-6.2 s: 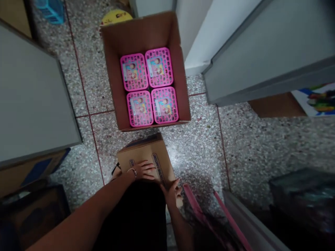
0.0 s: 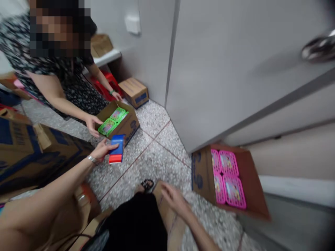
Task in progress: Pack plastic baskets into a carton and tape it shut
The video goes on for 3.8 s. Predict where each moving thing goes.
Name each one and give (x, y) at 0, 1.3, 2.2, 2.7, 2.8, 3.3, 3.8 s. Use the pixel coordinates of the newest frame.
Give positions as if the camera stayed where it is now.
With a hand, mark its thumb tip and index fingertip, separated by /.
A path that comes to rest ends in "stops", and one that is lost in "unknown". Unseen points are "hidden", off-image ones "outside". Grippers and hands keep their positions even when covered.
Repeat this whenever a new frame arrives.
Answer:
blue and red tape dispenser: (116, 149) outside outside (194, 249) outside (171, 220) (170, 216)
left hand: (117, 145)/(110, 139) (203, 228)/(193, 227) (214, 240)/(197, 229) (194, 194)/(192, 194) (192, 181)/(189, 182) (185, 178)/(184, 179) (182, 180)/(180, 180)
right hand: (161, 191)/(158, 184) outside/(204, 234) outside/(208, 242) outside/(199, 242) outside/(195, 247) (171, 224)/(175, 220) (169, 219)/(172, 218)

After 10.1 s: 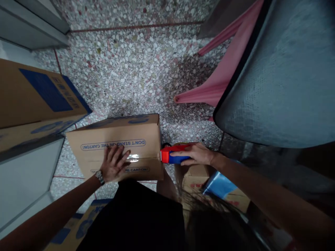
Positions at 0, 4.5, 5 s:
blue and red tape dispenser: (175, 154) outside outside
left hand: (130, 165)/(132, 153) outside outside

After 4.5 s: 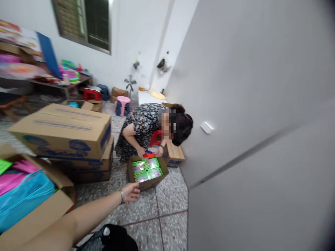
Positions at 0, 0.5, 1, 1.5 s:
large sealed cardboard carton: (65, 129) (65, 129) (72, 124) (78, 122)
left hand: (137, 181)/(137, 185) (72, 161)/(75, 163) (39, 121)/(21, 120) (45, 121)/(23, 121)

